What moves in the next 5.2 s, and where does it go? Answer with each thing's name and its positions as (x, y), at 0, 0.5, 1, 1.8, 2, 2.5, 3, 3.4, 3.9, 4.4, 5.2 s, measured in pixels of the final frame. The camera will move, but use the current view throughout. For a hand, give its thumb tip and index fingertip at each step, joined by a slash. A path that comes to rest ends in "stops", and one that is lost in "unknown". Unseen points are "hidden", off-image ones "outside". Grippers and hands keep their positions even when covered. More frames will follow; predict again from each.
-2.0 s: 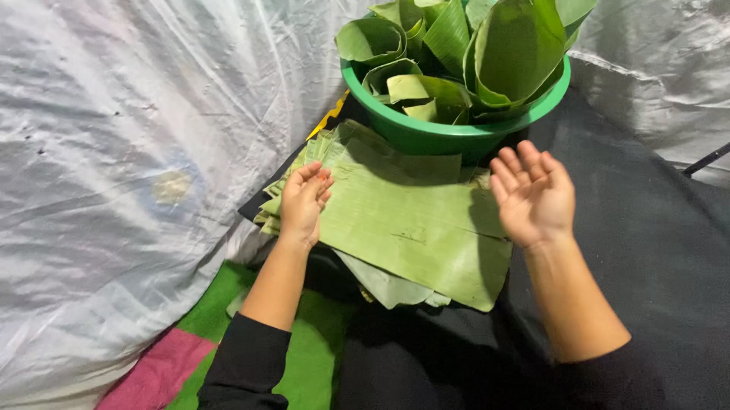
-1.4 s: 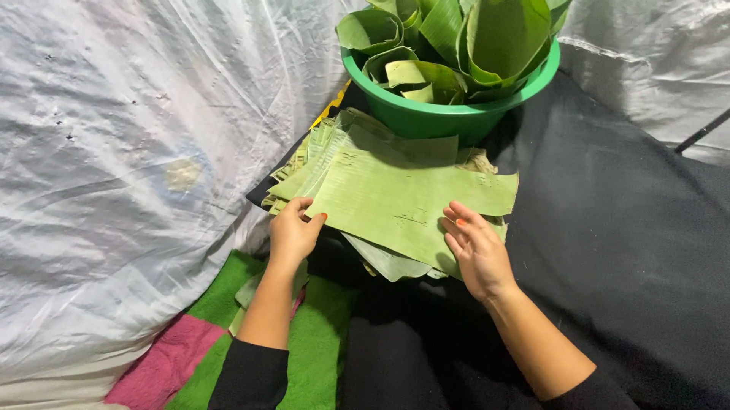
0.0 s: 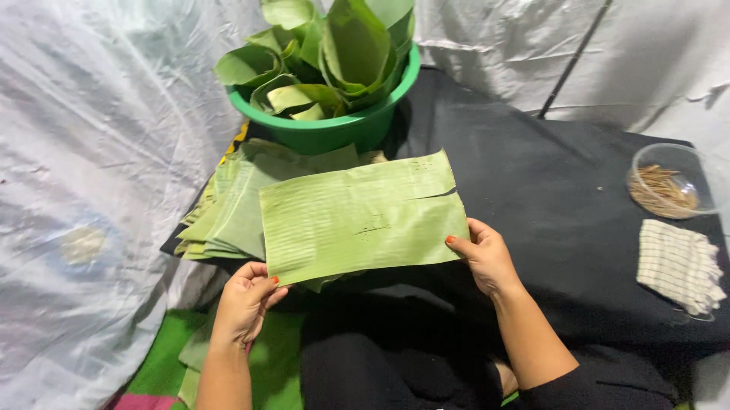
rectangular green banana leaf piece: (363, 219) (428, 201) (499, 204) (521, 222) (529, 220) stops
white checked cloth: (679, 265) (679, 265) (679, 265) (679, 265) (679, 265) (684, 270) (569, 218) (541, 221) (616, 233) (543, 215) (581, 209)
left hand: (272, 281)/(271, 273) (331, 247)/(326, 239) (398, 234)/(393, 226) (448, 228)/(441, 225) (455, 218)/(436, 207) (443, 225)/(444, 210) (441, 231)/(442, 216) stops
right hand: (450, 241)/(449, 221) (519, 235)/(526, 214) (596, 248)/(608, 228) (614, 264)/(646, 240) (652, 256)/(679, 234) (660, 263)/(657, 245) (562, 223)/(556, 211) (511, 229)/(512, 209) (583, 230)/(591, 210) (510, 217)/(513, 199) (549, 207)/(557, 187)

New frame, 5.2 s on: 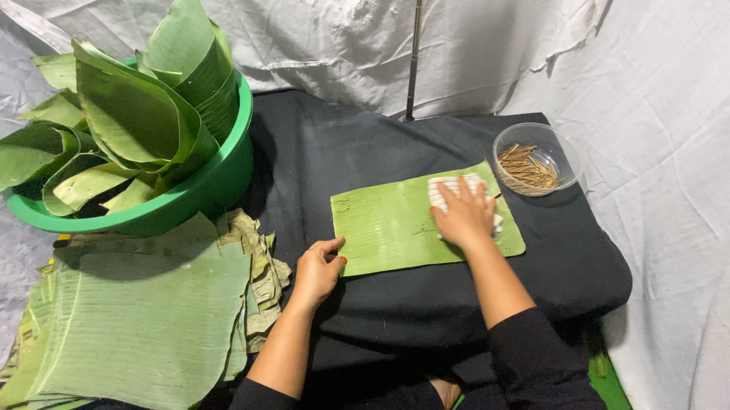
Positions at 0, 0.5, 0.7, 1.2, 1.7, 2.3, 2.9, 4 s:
white checked cloth: (462, 204) (434, 194) (466, 186) (425, 201) (444, 198) (430, 211) (466, 208) (490, 226)
right hand: (435, 208)/(439, 186) (408, 198)/(411, 178) (442, 188)/(447, 168) (397, 211)/(400, 189) (416, 206)/(420, 183) (402, 219)/(406, 197) (438, 213)/(443, 191) (462, 234)/(465, 208)

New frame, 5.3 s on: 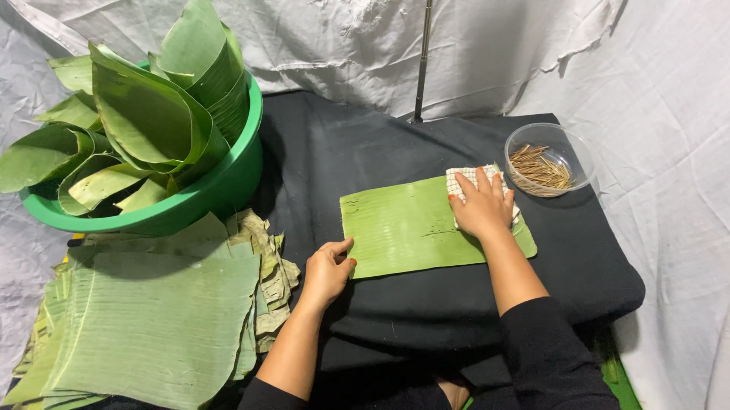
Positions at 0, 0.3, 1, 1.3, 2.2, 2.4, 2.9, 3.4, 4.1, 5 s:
white checked cloth: (479, 196) (421, 228) (485, 231) (425, 236) (419, 241) (419, 237) (397, 234) (405, 232) (367, 228) (362, 212)
left hand: (352, 265)/(350, 241) (351, 265)/(349, 240) (351, 264)/(350, 240) (352, 262)/(350, 239) (357, 257)/(352, 232) (431, 273)/(440, 252) (435, 251)/(433, 231) (447, 248)/(441, 226) (401, 237)/(379, 211) (394, 215)/(379, 194)
right hand: (456, 197)/(459, 177) (398, 241)/(394, 217) (457, 234)/(460, 210) (400, 245)/(401, 220) (501, 245)/(504, 224) (502, 245)/(503, 224) (501, 248)/(502, 227) (501, 249)/(501, 227) (502, 249)/(498, 228) (508, 252)/(499, 230)

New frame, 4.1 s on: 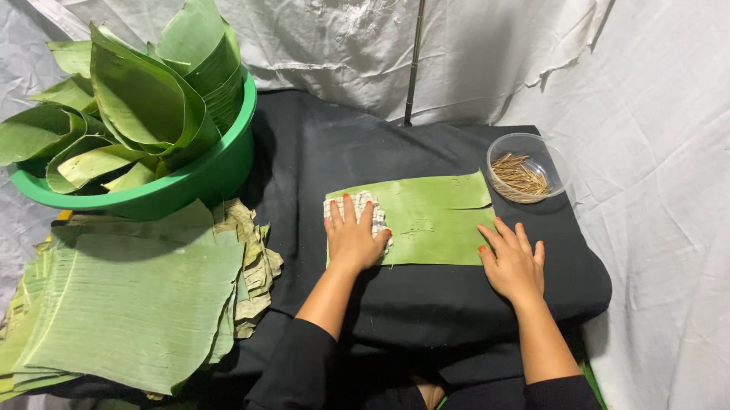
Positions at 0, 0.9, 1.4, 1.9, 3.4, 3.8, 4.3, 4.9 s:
rectangular green banana leaf piece: (412, 221) (412, 221) (412, 221) (412, 221) (412, 221) (412, 221) (429, 217) (413, 219)
white checked cloth: (355, 223) (351, 208) (415, 208) (357, 206) (384, 229) (380, 223) (376, 215) (342, 214)
left hand: (387, 233)/(368, 207) (382, 211)/(368, 190) (456, 219)/(444, 196) (389, 209)/(380, 189) (419, 239)/(408, 215) (413, 234)/(405, 211) (412, 222)/(399, 200) (375, 218)/(368, 198)

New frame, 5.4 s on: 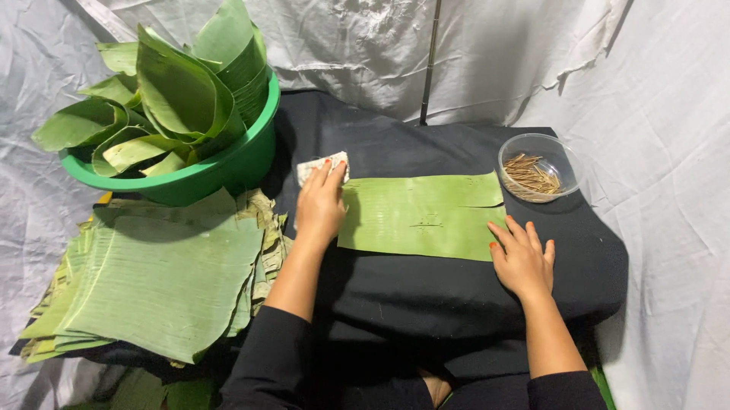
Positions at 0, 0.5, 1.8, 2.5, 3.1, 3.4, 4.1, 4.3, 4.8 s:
rectangular green banana leaf piece: (423, 215) (423, 215) (422, 221) (438, 230) (431, 222) (426, 219) stops
white checked cloth: (323, 182) (303, 212) (303, 212) (303, 212) (303, 212) (303, 212) (307, 203) (347, 189) (405, 226)
left hand: (338, 187)/(344, 162) (359, 254)/(353, 224) (328, 235)/(337, 229) (330, 205)/(335, 197) (343, 194)/(342, 191) (342, 197)/(338, 183) (312, 223)/(315, 196) (343, 218)/(350, 184) (445, 235)/(434, 213)
right hand: (496, 246)/(491, 227) (496, 245)/(491, 227) (521, 247)/(515, 239) (550, 197)/(549, 185) (500, 177)/(504, 178) (504, 207)/(497, 190) (485, 236)/(490, 212) stops

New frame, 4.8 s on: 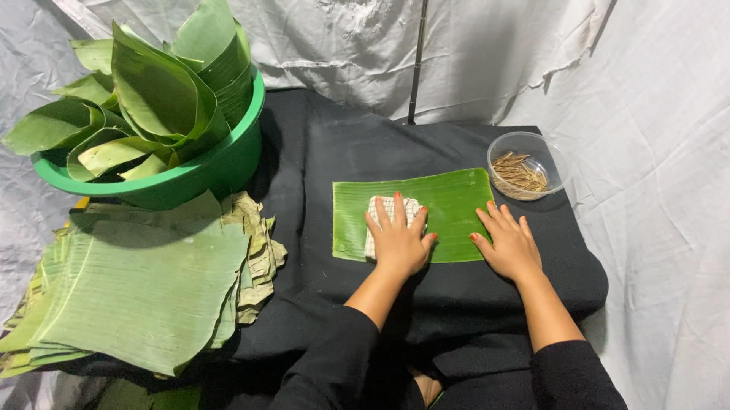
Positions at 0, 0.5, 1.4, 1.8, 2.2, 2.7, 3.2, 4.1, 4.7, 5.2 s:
white checked cloth: (395, 227) (394, 227) (389, 221) (363, 218) (398, 205) (356, 205) (388, 214) (397, 227) (363, 231) (411, 237)
left hand: (434, 234)/(423, 212) (428, 236)/(422, 216) (424, 227)/(419, 211) (397, 221)/(388, 202) (430, 211)/(426, 196) (388, 204)/(379, 187) (423, 220)/(415, 201) (430, 236)/(425, 216) (397, 230)/(385, 211) (389, 230)/(388, 204)

